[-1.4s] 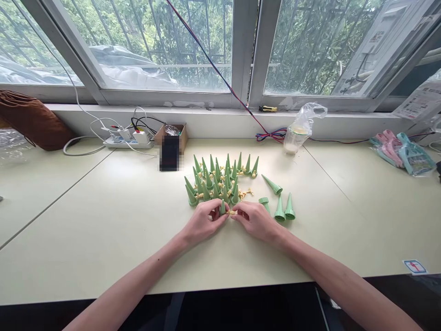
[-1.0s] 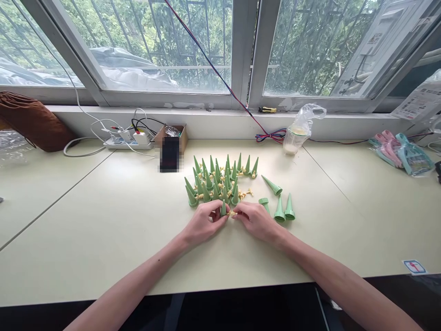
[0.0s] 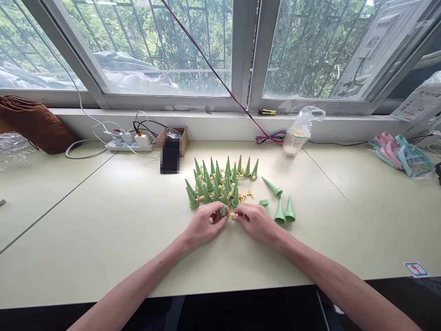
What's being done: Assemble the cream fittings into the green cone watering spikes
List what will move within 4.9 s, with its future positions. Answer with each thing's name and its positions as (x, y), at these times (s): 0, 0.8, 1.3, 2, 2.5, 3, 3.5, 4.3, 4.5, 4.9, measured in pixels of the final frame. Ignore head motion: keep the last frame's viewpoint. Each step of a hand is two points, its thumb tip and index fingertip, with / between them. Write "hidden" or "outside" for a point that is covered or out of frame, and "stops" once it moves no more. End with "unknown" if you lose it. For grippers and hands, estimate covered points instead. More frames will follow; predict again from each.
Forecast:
green cone watering spike: (223, 211) (219, 207) (216, 201) (212, 201) stops
cream valve fitting: (233, 215) (229, 213) (226, 209) (224, 208) (224, 208) (224, 208) (224, 208) hidden hidden hidden
green cone watering spike: (274, 188) (274, 188) (274, 188) (274, 188) (274, 188) (274, 188) (270, 184) (226, 203) (226, 216) (227, 219)
left hand: (227, 216)/(229, 216) (222, 212)/(224, 210) (220, 207)/(221, 204) (223, 217)/(227, 220) (236, 230)/(235, 232) (239, 233)/(221, 240) (233, 227)/(227, 239) (226, 215)/(231, 216) (227, 211)/(231, 214) (229, 213)/(224, 225)
right hand: (234, 216)/(235, 218) (249, 197)/(248, 209) (249, 197)/(248, 208) (257, 188)/(255, 189) (263, 186)/(261, 189) (278, 185)/(277, 188) (271, 187)/(271, 183) (234, 212)/(233, 209) (233, 218)/(231, 215) (253, 188)/(250, 188)

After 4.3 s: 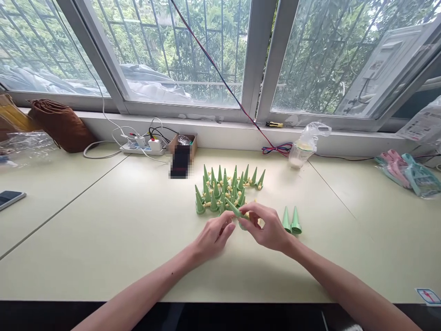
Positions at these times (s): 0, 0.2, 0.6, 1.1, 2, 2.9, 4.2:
green cone watering spike: (236, 211) (235, 222) (236, 224) (237, 222) (237, 226) (233, 219) (233, 218)
cream valve fitting: hidden hidden (254, 202) (254, 202) (259, 198) (248, 210) (241, 218)
left hand: (233, 222)/(238, 224) (234, 218)/(237, 221) (236, 220)/(230, 232) (240, 226)/(234, 229) (239, 234)/(236, 231) (234, 218)/(230, 223) (232, 216)/(234, 220)
right hand: (241, 220)/(240, 216) (240, 226)/(237, 223) (260, 197)/(256, 197) (256, 201)/(252, 201) (260, 201)/(255, 199) (249, 212)/(247, 214) (244, 223)/(240, 224)

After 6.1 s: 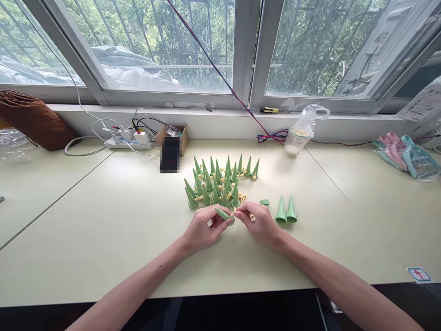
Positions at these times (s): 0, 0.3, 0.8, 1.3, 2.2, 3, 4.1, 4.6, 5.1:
right hand: (236, 213)/(237, 218) (235, 212)/(238, 219) (234, 213)/(241, 222) (234, 213)/(234, 215) (235, 213)/(245, 225) (235, 211)/(245, 224) (235, 214)/(235, 220) (235, 215)/(232, 215) (235, 220)/(233, 219)

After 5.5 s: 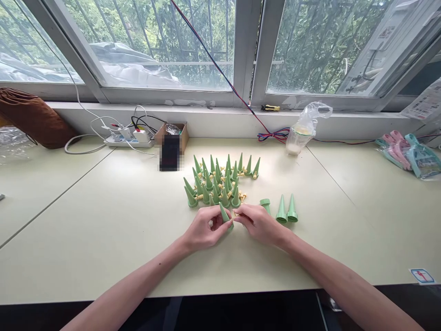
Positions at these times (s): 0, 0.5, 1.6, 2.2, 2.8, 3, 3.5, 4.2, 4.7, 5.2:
right hand: (236, 216)/(238, 223) (235, 219)/(240, 225) (237, 219)/(243, 228) (238, 216)/(243, 227) (234, 217)/(232, 213) (235, 217)/(232, 215) (237, 213)/(243, 224) (234, 213)/(235, 215) (235, 216)/(231, 214) (235, 216)/(237, 222)

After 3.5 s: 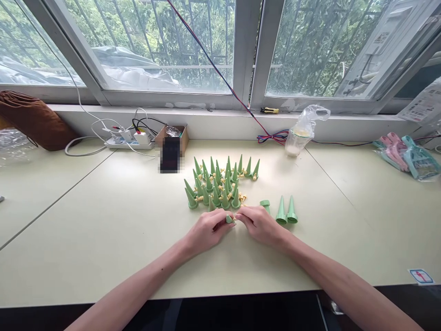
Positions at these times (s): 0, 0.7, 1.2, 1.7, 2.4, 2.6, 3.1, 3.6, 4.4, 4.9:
right hand: (237, 215)/(243, 226) (235, 215)/(235, 217) (235, 217)/(231, 215) (235, 218)/(237, 224) (237, 215)/(243, 228) (236, 214)/(238, 223) (236, 219)/(232, 214) (236, 214)/(241, 223) (233, 219)/(232, 214) (236, 220)/(233, 222)

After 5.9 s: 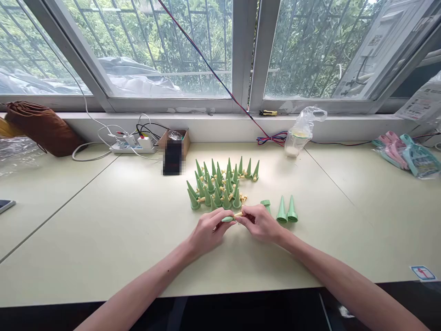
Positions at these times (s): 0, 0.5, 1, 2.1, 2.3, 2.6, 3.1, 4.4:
green cone watering spike: (227, 220) (231, 209) (232, 222) (227, 215) (227, 214) (228, 215) (229, 220) (229, 212)
left hand: (233, 221)/(235, 219) (230, 212)/(231, 212) (232, 213)/(237, 244) (236, 220)/(236, 226) (240, 223)/(233, 232) (224, 211)/(235, 232) (228, 209)/(230, 233) (233, 222)/(237, 217)
right hand: (236, 217)/(251, 225) (242, 208)/(252, 219) (240, 213)/(252, 223) (238, 215)/(251, 224) (239, 214)/(251, 223) (241, 213)/(249, 223) (240, 216)/(253, 224) (238, 215)/(248, 226)

